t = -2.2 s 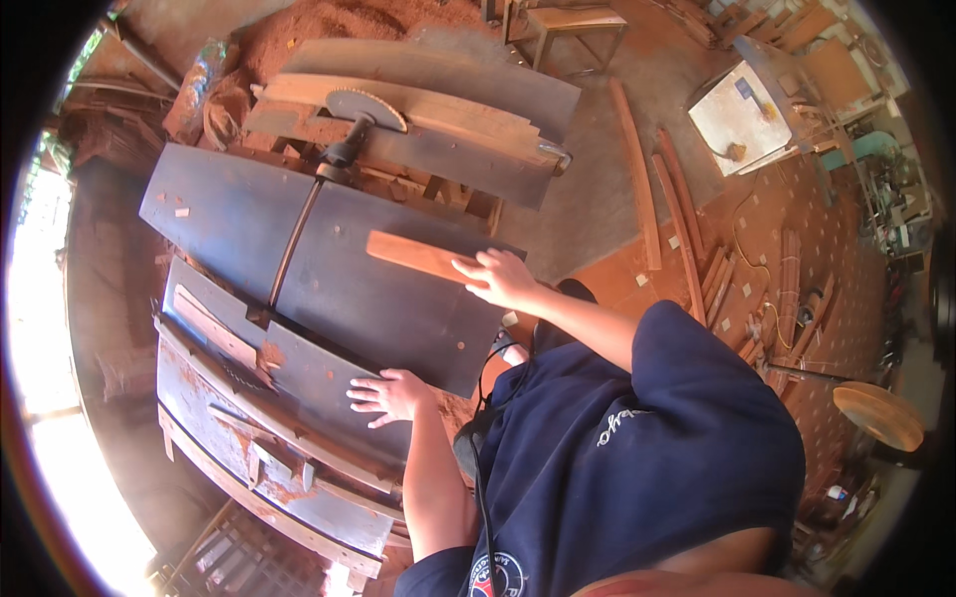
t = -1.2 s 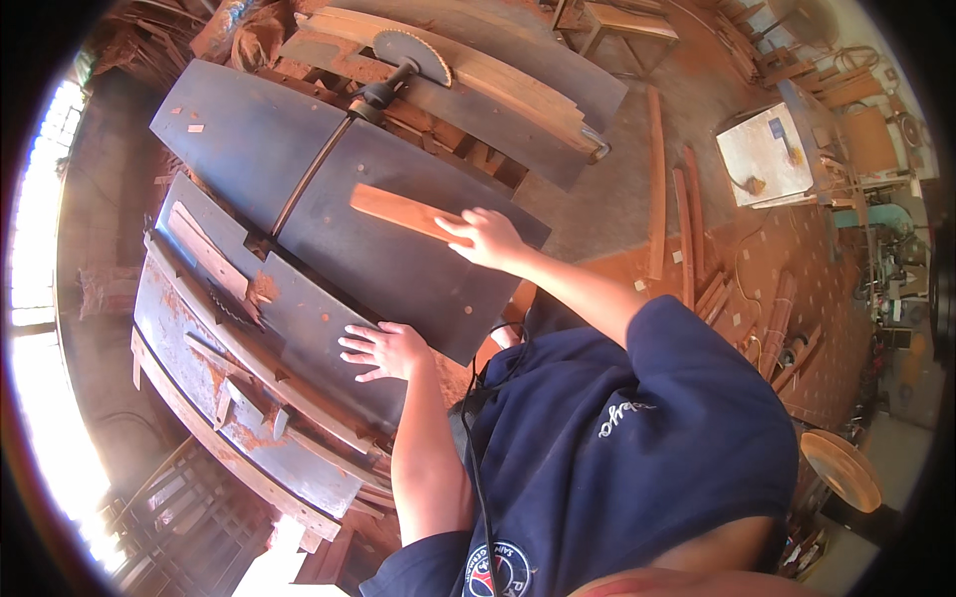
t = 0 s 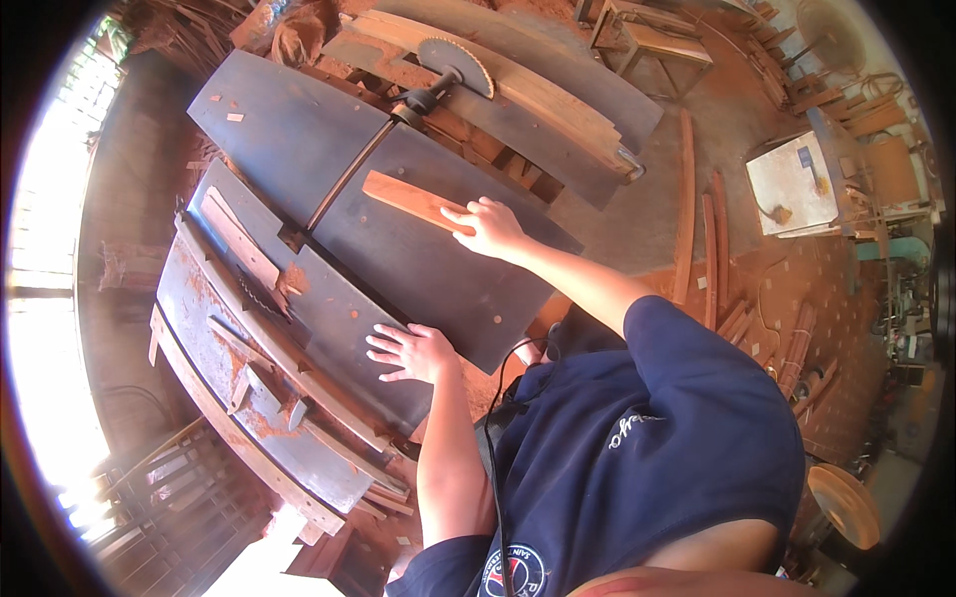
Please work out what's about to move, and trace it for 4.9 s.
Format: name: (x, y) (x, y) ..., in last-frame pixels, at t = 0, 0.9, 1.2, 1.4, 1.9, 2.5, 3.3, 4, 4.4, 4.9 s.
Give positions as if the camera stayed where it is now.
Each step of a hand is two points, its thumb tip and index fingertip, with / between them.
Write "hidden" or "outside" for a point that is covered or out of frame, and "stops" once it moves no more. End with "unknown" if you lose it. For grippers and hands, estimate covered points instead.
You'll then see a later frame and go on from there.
reddish-brown wooden plank: (448, 215) (452, 199) (474, 235) (479, 233) (467, 215) (479, 204) (470, 203) (525, 244) (479, 226) (496, 219)
right hand: (460, 235)/(445, 212) (461, 220)/(446, 195) (491, 256)/(476, 230) (501, 259)/(483, 228) (480, 235)/(465, 201) (489, 222)/(476, 186) (477, 220)/(466, 185) (540, 267)/(516, 222) (490, 249)/(471, 207) (513, 243)/(492, 206)

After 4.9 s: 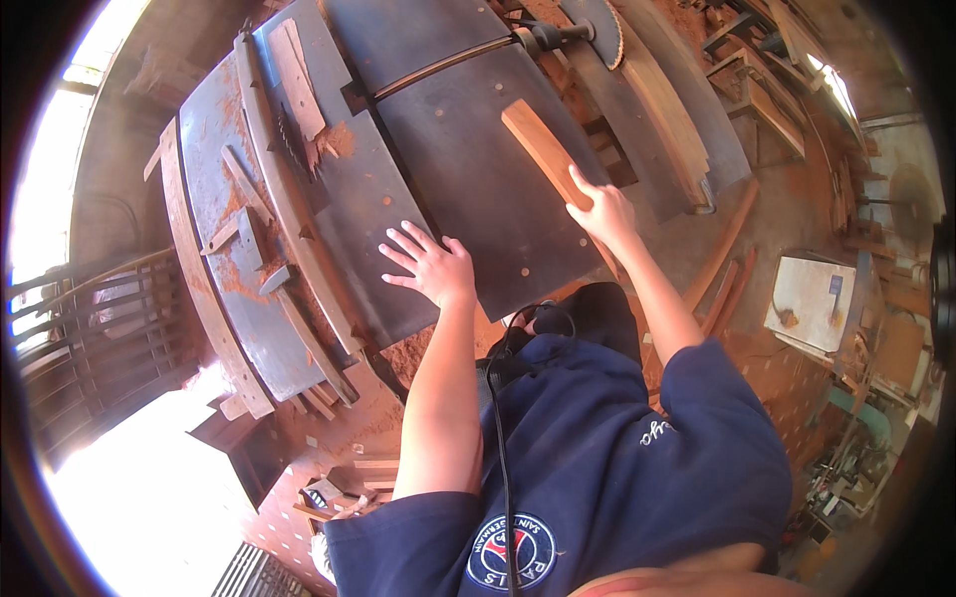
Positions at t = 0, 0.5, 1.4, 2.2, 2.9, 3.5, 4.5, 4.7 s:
reddish-brown wooden plank: (568, 179) (558, 162) (568, 161) (569, 158) (583, 221) hidden (511, 200) (515, 235)
right hand: (572, 209)/(572, 165) (556, 182)/(560, 145) (565, 183)/(571, 151) (555, 156)/(561, 129) (556, 191)/(563, 162) (536, 176)/(542, 145) (500, 195)/(501, 160) (518, 268)/(513, 231)

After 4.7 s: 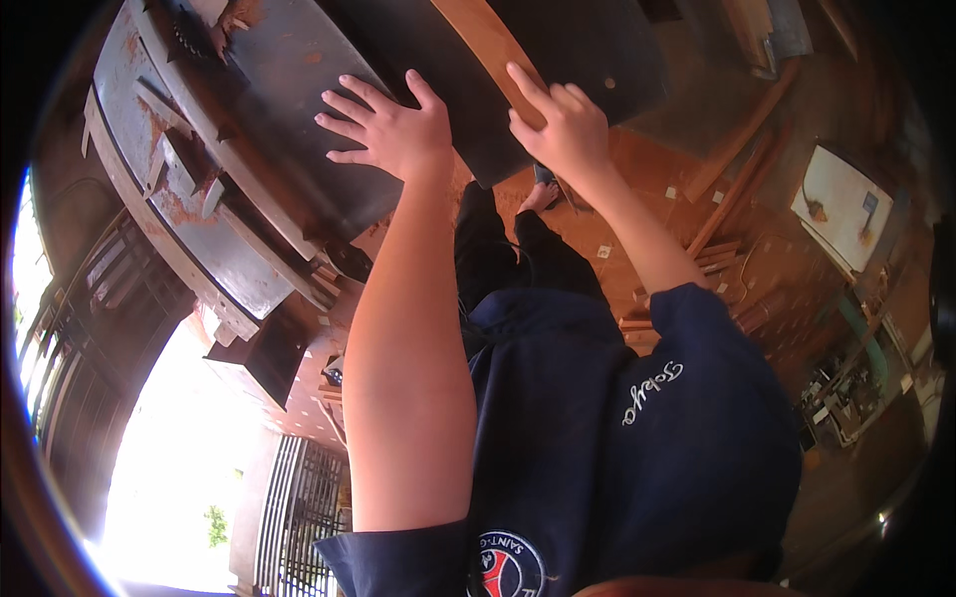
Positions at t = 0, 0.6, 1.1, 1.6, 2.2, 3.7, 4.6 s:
reddish-brown wooden plank: (512, 72) (460, 13) (458, 69) (431, 40) outside outside outside
left hand: (411, 76)/(342, 80) (405, 83)/(344, 77) (398, 92)/(348, 80) (397, 91)/(347, 80) (405, 87)/(349, 74) (418, 74)/(349, 76) outside
right hand: (519, 115)/(509, 67) (438, 12)/outside (460, 103)/(441, 56) (430, 64)/(407, 22) (530, 1)/outside (521, 13)/outside (524, 31)/outside

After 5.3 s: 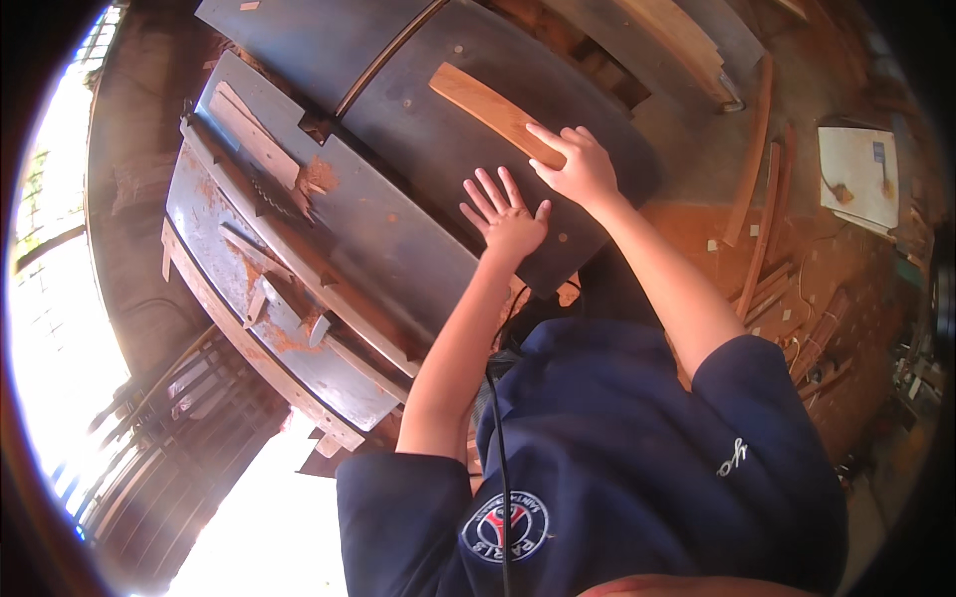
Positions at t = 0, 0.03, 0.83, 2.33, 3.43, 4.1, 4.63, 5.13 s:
reddish-brown wooden plank: (524, 131) (529, 133) (529, 136) (559, 96) (548, 65) (572, 76) (659, 149) (568, 45)
left hand: (554, 211)/(499, 171) (560, 215)/(498, 170) (550, 213)/(485, 157) (572, 246)/(503, 184) (572, 237)/(509, 187) (483, 243)/(435, 235) stops
right hand: (541, 162)/(534, 125) (542, 162)/(535, 126) (545, 166)/(535, 132) (595, 146)/(579, 109) (586, 115)/(572, 75) (607, 130)/(590, 86) (695, 203)/(676, 149) (598, 94)/(578, 46)

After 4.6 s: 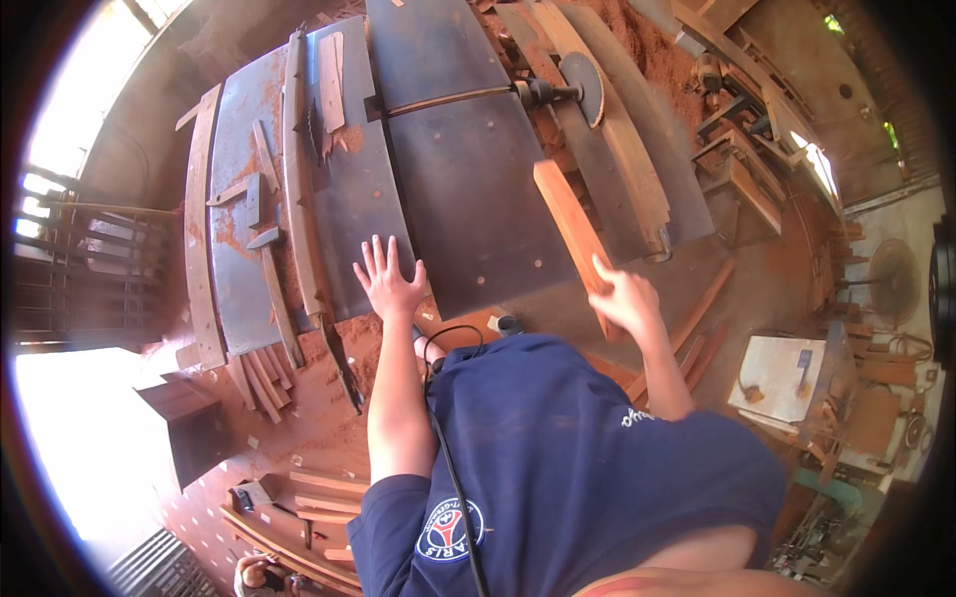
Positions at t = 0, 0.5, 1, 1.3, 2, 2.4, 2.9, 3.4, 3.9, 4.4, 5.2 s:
reddish-brown wooden plank: (583, 246) (558, 157) (600, 273) (603, 263) (577, 281) (539, 217) (517, 230) (508, 206) (492, 188) stops
left hand: (419, 262)/(391, 236) (418, 259)/(391, 233) (417, 263)/(391, 238) (416, 263)/(389, 237) (433, 291)/(392, 234) (431, 303)/(392, 231) (434, 285)/(391, 231) (415, 253)/(388, 224) (417, 263)/(384, 234) (416, 265)/(383, 237) (422, 258)/(387, 232)
right hand: (594, 295)/(596, 253) (559, 198)/(564, 162) (616, 335)/(615, 291) (616, 314)/(613, 271) (608, 350)/(597, 304) (568, 273)/(555, 230) (543, 294)/(535, 256) (528, 260)/(522, 226) (502, 222)/(496, 190) (495, 219)/(491, 184) (491, 210)/(491, 173)

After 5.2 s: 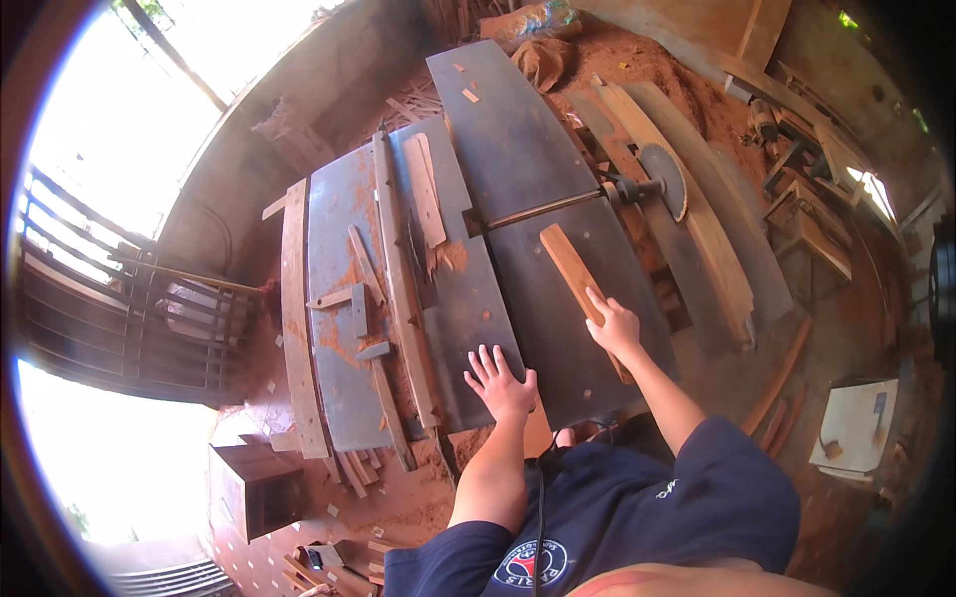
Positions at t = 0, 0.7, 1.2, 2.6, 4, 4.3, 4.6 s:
reddish-brown wooden plank: (589, 297) (595, 290) (606, 292) (616, 319) (629, 271) (606, 320) (572, 305)
right hand: (591, 321)/(590, 286) (595, 314)/(595, 280) (607, 314)/(605, 278) (614, 345)/(621, 309) (621, 284)/(632, 253) (600, 341)/(612, 308) (567, 324)/(570, 290)

